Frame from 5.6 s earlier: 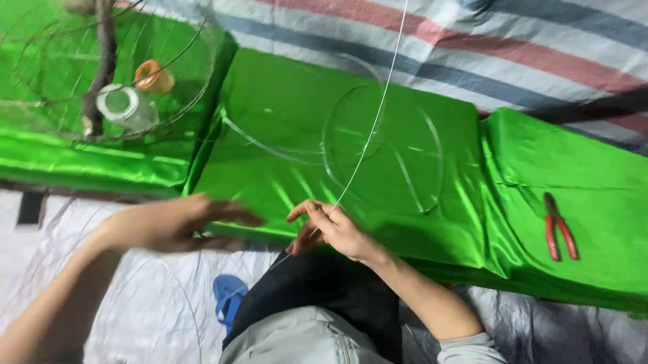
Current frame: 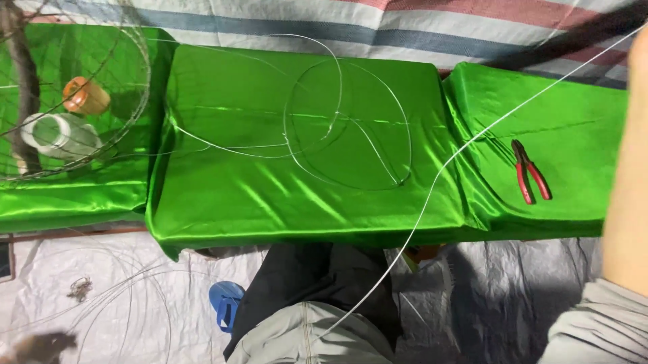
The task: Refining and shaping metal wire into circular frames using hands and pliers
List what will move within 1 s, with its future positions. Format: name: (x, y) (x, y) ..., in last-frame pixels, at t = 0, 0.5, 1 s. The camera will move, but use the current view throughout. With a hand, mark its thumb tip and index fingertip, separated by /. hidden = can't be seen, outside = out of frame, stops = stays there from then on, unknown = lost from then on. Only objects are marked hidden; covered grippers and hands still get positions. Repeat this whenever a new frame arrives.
long metal wire strand: hidden (356, 194) (332, 217)

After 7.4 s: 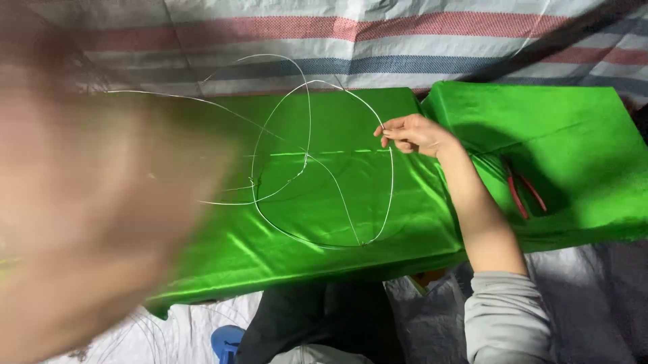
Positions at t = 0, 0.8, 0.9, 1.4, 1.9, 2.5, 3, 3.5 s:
looped wire frame: (299, 162) (279, 151) (279, 149) (282, 152) (277, 149) stops
long metal wire strand: hidden (165, 160) (160, 154) (165, 186) (173, 225) (178, 216) (184, 254) (184, 224)
right hand: (387, 133)/(378, 131) (369, 133)/(362, 128) (371, 131)/(363, 125) (375, 127)/(364, 114) (367, 121)/(358, 97) (370, 122)/(360, 96) (364, 113)/(355, 91) (362, 116)/(361, 86)

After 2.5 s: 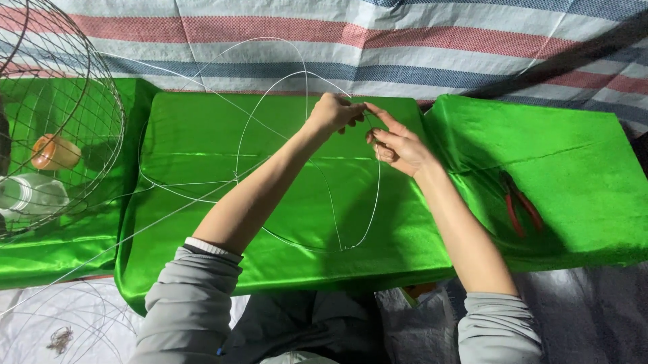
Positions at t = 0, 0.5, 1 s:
long metal wire strand: (177, 210) (180, 249) (183, 219)

